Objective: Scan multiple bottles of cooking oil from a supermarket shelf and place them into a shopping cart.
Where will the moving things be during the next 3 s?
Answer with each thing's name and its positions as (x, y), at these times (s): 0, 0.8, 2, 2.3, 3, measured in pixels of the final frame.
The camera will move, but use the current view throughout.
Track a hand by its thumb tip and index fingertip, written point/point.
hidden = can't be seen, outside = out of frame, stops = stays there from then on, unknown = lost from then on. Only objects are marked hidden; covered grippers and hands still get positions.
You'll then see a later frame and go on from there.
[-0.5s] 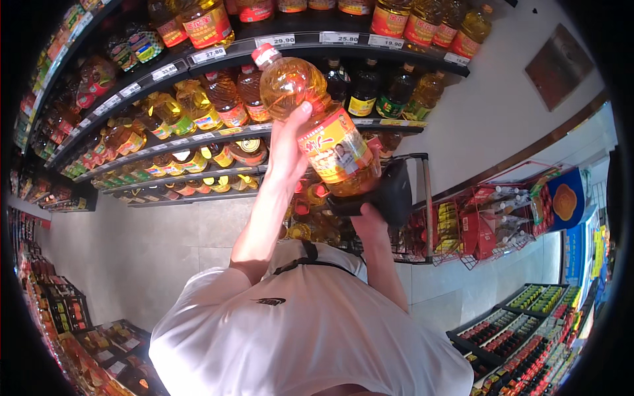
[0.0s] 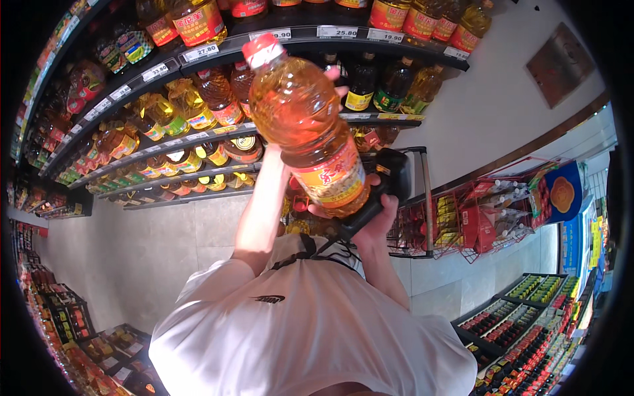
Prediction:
red-capped bottle of amber cooking oil: (309, 134) (281, 139) outside outside outside
black handheld barcode scanner: (382, 188) (358, 223) (399, 217) (408, 216) (411, 213)
left hand: (263, 103)/(310, 74) (256, 123)/(270, 111) outside outside outside
right hand: (388, 198)/(375, 181) (345, 246)/(347, 223) (383, 230)/(387, 228) (394, 224)/(397, 223) (398, 224)/(400, 222)

